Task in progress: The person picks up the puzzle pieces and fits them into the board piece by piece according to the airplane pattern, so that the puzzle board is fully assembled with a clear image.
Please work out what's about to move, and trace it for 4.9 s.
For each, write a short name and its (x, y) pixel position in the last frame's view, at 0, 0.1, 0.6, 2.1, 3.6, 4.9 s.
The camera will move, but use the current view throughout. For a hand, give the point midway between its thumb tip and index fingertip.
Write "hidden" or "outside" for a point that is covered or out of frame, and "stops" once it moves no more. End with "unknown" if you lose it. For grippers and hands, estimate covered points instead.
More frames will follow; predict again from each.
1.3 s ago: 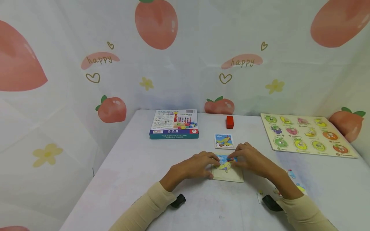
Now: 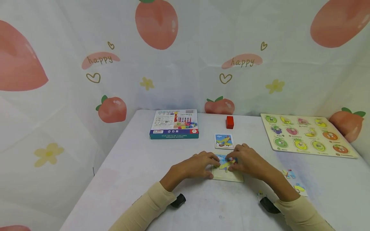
blue sky puzzle piece: (290, 174) (290, 174) (290, 174) (289, 174) (253, 166) (233, 166)
right hand: (226, 167) (227, 166) (229, 163) (290, 177) (255, 168) (233, 169)

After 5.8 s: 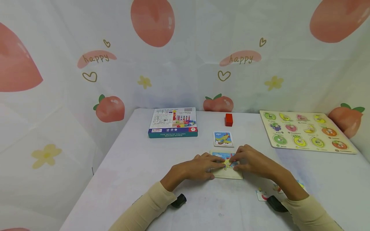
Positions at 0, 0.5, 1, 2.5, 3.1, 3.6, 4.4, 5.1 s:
white and red corner puzzle piece: (262, 195) (262, 195) (262, 195) (263, 195) (260, 193) (252, 187) (225, 170) (218, 170)
left hand: (220, 173) (220, 173) (222, 172) (215, 170) stops
right hand: (230, 168) (234, 165) (234, 164) (263, 197) (261, 199) (253, 191) (227, 174) (220, 173)

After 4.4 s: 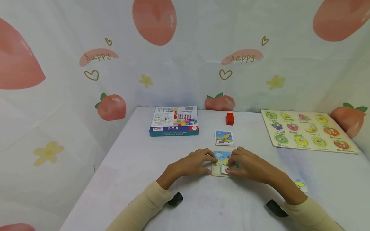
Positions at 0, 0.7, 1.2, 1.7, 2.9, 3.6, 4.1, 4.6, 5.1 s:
white and red corner puzzle piece: (225, 169) (219, 169) stops
left hand: (214, 169) (214, 169) (214, 168) (214, 168) (214, 168) (214, 169) (214, 168) (216, 174) (217, 176)
right hand: (228, 173) (221, 172) (219, 172) (219, 172) (221, 169) (217, 172) (219, 171) (221, 171) (242, 170)

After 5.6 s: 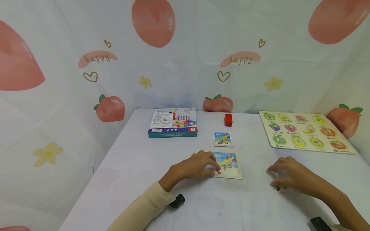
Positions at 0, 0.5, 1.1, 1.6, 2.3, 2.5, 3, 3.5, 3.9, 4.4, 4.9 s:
yellow, red and white edge puzzle piece: (279, 188) (280, 187) (279, 185) (272, 178) (244, 166) (236, 165) (227, 168) (225, 170) stops
right hand: (268, 181) (280, 189) (281, 190) (276, 183) (246, 170) (239, 169) (229, 172) (227, 173) (225, 174) stops

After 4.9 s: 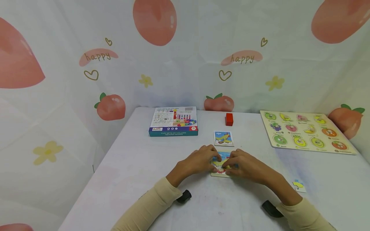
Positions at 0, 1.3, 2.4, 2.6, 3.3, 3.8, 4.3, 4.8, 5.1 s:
yellow wing-tip corner puzzle piece: (299, 185) (299, 185) (299, 185) (299, 186) (300, 186) (297, 185) (275, 173) (252, 164) (244, 165)
right hand: (224, 173) (233, 164) (292, 179) (298, 184) (303, 190) (299, 188) (276, 179) (253, 169) (244, 169)

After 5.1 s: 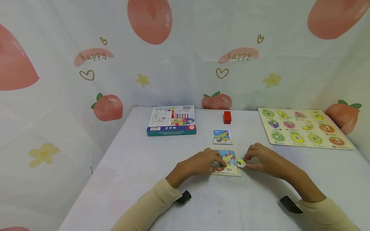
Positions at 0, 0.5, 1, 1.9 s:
yellow wing-tip corner puzzle piece: (242, 163) (234, 167) (232, 168) hidden
right hand: (242, 167) (235, 172) (233, 172) unknown

